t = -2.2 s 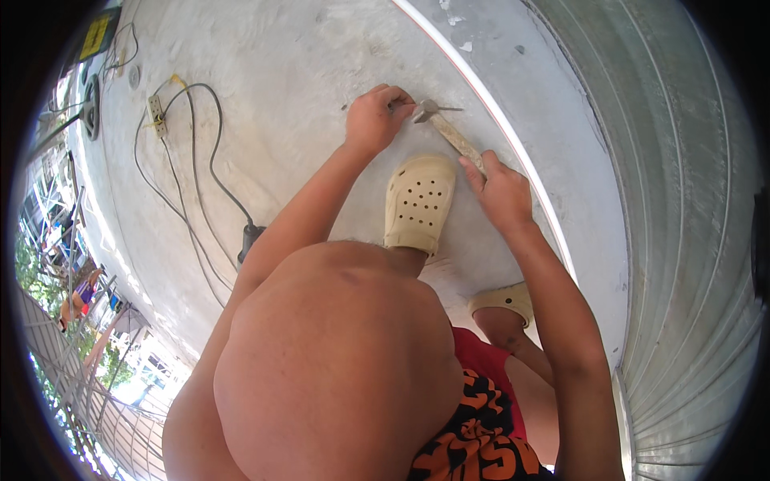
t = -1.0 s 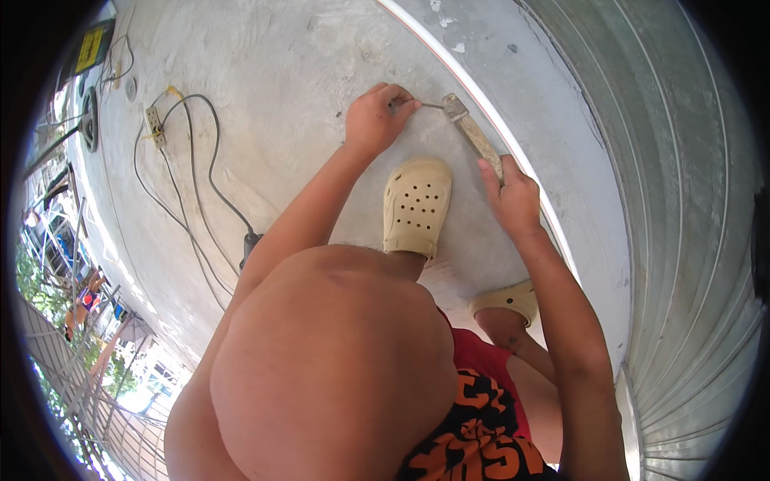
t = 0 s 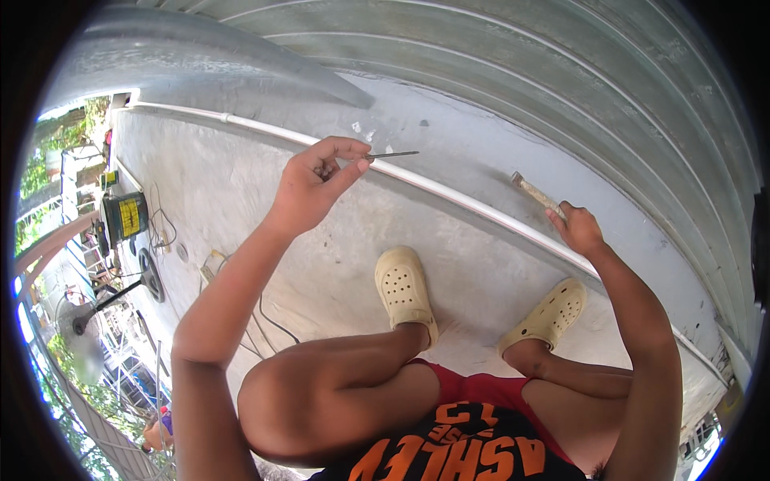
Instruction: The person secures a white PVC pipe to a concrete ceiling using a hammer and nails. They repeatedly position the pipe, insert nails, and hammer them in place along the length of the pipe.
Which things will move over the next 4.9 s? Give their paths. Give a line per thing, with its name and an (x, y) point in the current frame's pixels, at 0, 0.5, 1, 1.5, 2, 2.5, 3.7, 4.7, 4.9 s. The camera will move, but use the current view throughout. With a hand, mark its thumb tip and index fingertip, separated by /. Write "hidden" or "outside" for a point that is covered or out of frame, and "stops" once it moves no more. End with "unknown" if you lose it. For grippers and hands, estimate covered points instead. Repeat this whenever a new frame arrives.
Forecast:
wooden-handled hammer: (538, 196) (545, 200) (523, 222) (524, 225) (524, 225) (523, 220) (525, 213) (519, 215) (536, 211)
metal nail: (392, 154) (443, 180) (475, 198) (495, 211) (494, 211) (489, 210) hidden hidden hidden
left hand: (364, 166)/(364, 156) (485, 186)/(479, 184) (499, 191)/(492, 187) (494, 208)/(493, 204) (491, 211)/(490, 207) stops
right hand: (550, 214)/(565, 217) (555, 214)/(567, 223) (535, 234)/(547, 245) (534, 237)/(545, 248) (535, 236)/(546, 244) (537, 233)/(544, 232) (536, 229)/(544, 225) stops

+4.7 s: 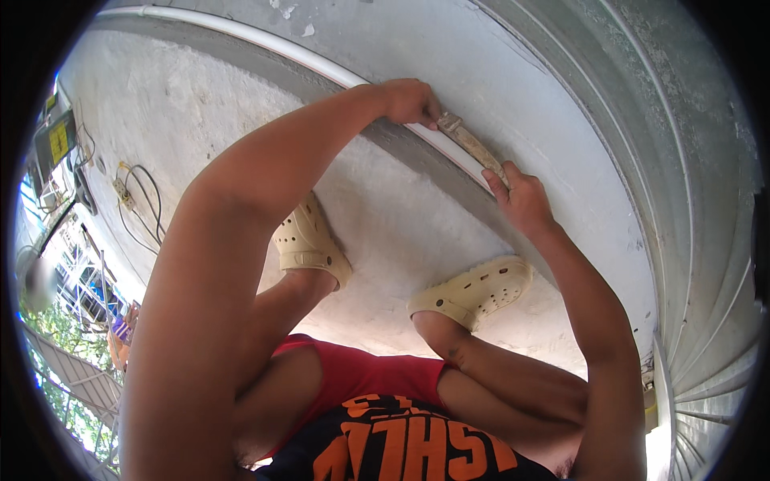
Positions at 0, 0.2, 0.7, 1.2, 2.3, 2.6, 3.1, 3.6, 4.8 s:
wooden-handled hammer: (474, 147) (500, 151) (468, 153) (464, 148) (471, 148) (512, 150) (471, 147) (478, 145) (476, 76)
left hand: (429, 127)/(431, 118) (432, 130)/(430, 120) (430, 128)/(432, 123) (429, 126)/(431, 119) (433, 126)/(432, 122) (433, 126)/(434, 125) (429, 125)/(430, 123) (428, 126)/(426, 119) (402, 64)/(409, 61)
right hand: (485, 177)/(503, 170) (492, 181)/(506, 170) (482, 184)/(497, 176) (479, 178)/(497, 172) (484, 177)/(499, 172) (496, 176)/(506, 162) (480, 173)/(498, 169) (483, 174)/(498, 167) (474, 103)/(496, 124)

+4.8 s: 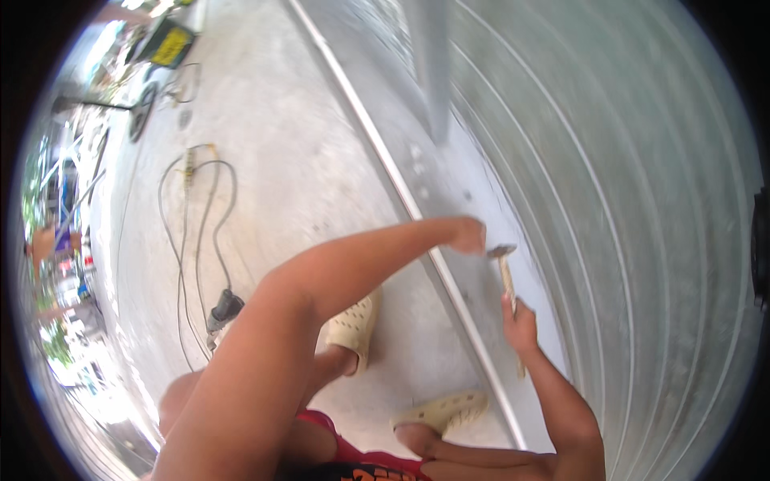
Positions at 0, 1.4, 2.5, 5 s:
wooden-handled hammer: (507, 279) (310, 53) (325, 27) (289, 6)
bunch of metal nails: hidden (214, 162) outside hidden
left hand: (472, 255)/(474, 253) (220, 139)/(231, 146) outside outside
right hand: (502, 295)/(504, 309) (304, 59)/(311, 72) (315, 31)/(324, 37) (286, 5)/(295, 10)

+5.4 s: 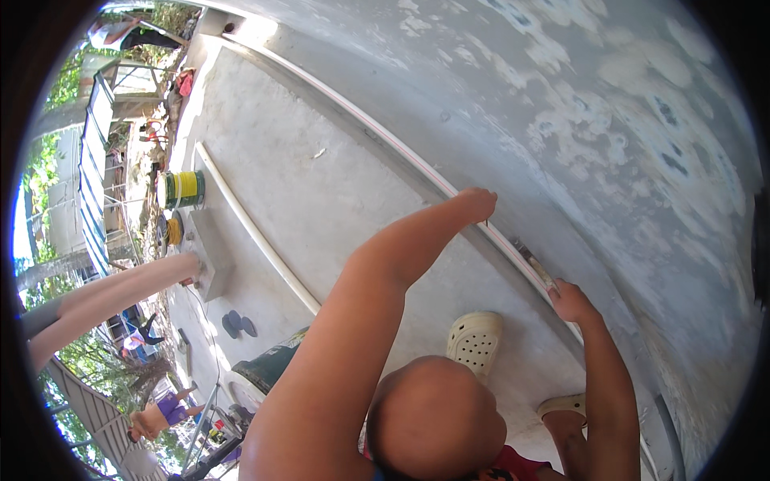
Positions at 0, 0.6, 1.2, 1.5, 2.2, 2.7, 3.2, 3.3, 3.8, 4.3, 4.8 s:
wooden-handled hammer: (535, 266) (534, 266) (534, 266) (534, 268) (535, 268) (544, 261) (550, 248) (547, 254) (545, 257) (545, 261) (536, 256)
metal nail: (486, 221) (482, 224) hidden hidden hidden (512, 240) (517, 239) (512, 239) stops
left hand: (480, 212)/(484, 204) (488, 215)/(484, 204) (514, 223)/(507, 211) (520, 234)/(516, 228) (500, 238)/(504, 234) (501, 238)/(508, 239) stops
right hand: (551, 287)/(558, 281) (550, 290)/(558, 285) (544, 289)/(550, 290) (543, 288)/(548, 290) (548, 293)/(554, 287) (551, 279)/(555, 291) (552, 269)/(556, 281) (552, 272)/(557, 281) (550, 274)/(556, 287) (553, 277)/(558, 286) (544, 272)/(551, 283)

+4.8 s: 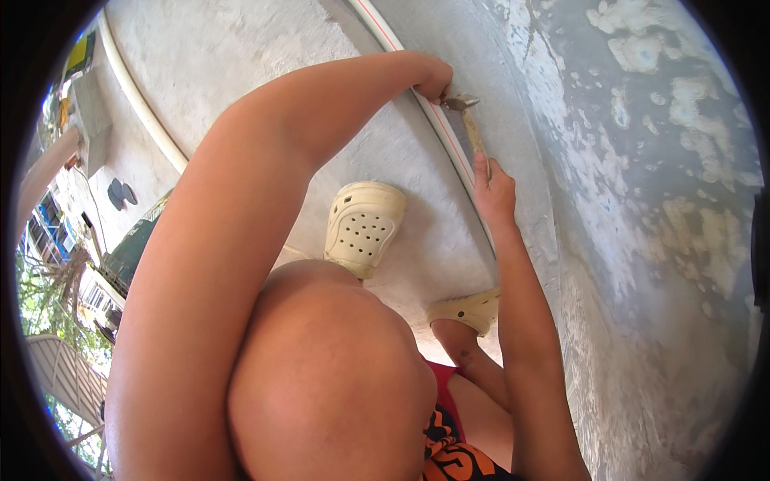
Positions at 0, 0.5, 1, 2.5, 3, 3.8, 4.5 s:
wooden-handled hammer: (473, 132) (467, 135) (479, 133) (485, 136) (474, 137) (471, 134) (510, 136)
right hand: (478, 157)/(481, 171) (474, 156)/(477, 170) (483, 160)/(481, 172) (480, 158)/(482, 170) (478, 158)/(485, 167) (478, 156)/(480, 171) (494, 159)/(482, 169)

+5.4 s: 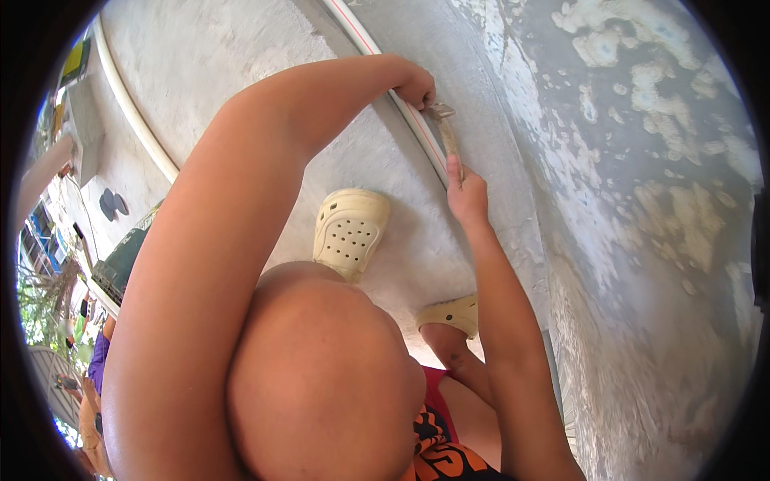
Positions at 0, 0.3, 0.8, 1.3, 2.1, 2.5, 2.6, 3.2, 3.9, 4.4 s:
wooden-handled hammer: (449, 139) (468, 141) (456, 128) (448, 141) (447, 141) (454, 132) (454, 140) (488, 114) (494, 230) (431, 118)
left hand: (417, 108)/(421, 110) (417, 109)/(422, 111) (415, 110)/(420, 112) (418, 109)/(422, 110) (415, 109)/(420, 109) (415, 108)/(419, 110) (417, 110)/(420, 112) (442, 59)/(438, 57) (328, 251)/(337, 241) (225, 281)/(245, 269)
right hand: (455, 157)/(455, 173) (462, 159)/(458, 174) (461, 151)/(460, 170) (456, 156)/(456, 174) (452, 156)/(453, 172) (459, 155)/(456, 171) (457, 157)/(456, 175) (488, 141)/(483, 161) (501, 265)/(510, 277) (448, 175)/(489, 257)

